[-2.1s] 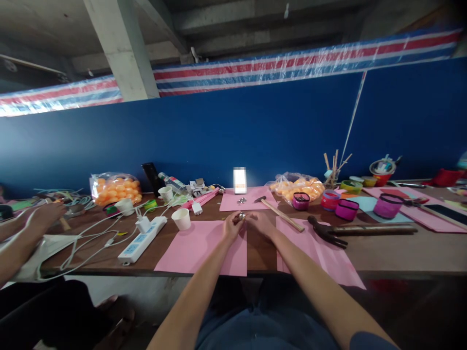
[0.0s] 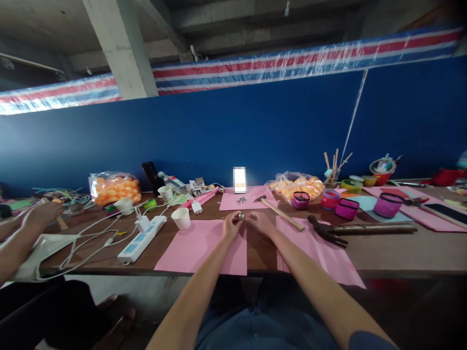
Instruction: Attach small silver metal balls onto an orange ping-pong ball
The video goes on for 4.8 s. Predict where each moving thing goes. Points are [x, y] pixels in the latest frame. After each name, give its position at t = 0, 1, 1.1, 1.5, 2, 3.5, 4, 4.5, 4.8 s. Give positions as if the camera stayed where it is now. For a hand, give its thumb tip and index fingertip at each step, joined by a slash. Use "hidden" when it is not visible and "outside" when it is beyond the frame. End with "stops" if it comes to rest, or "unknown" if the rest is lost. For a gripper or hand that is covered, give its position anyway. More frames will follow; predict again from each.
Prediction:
small hammer with light wooden handle: [279, 213] [279, 213] [279, 213] [279, 213] [279, 213] [279, 213] [275, 209] [262, 210] [258, 221]
right hand: [246, 218]/[246, 221] [246, 220]/[248, 221] [246, 220]/[248, 221] [246, 220]/[248, 221] [247, 217]/[247, 217] [239, 219]/[236, 214] [283, 213]/[280, 212] [272, 217]/[266, 215] [273, 229]/[264, 222]

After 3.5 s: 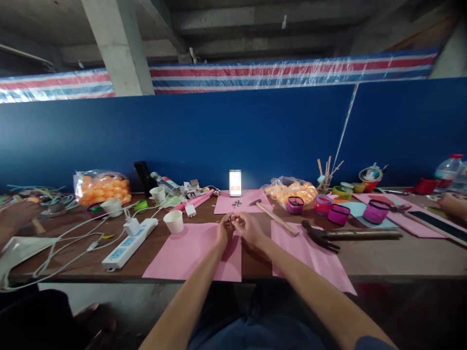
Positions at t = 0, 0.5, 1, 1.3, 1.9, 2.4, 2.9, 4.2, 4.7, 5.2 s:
small hammer with light wooden handle: [274, 217] [271, 214] [258, 214] [254, 225] [253, 228] [254, 223] stops
right hand: [235, 223]/[231, 217] [278, 218]/[275, 216] [268, 222]/[262, 219] [269, 234]/[260, 227] stops

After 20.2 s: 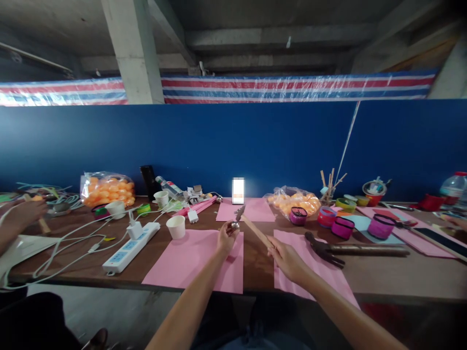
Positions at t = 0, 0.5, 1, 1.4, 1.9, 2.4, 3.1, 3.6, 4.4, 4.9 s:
small hammer with light wooden handle: [258, 233] [258, 234] [259, 233] [259, 234] [259, 234] [257, 235] [257, 235] [256, 238] [257, 235] [272, 223]
right hand: [272, 248]/[264, 242] [272, 248]/[264, 240] [272, 247]/[264, 238] [272, 248]/[264, 239] [272, 248]/[264, 239] [272, 250]/[264, 239] [272, 249]/[264, 239] [272, 251]/[264, 241] [273, 250]/[264, 240] [283, 232]/[277, 224]

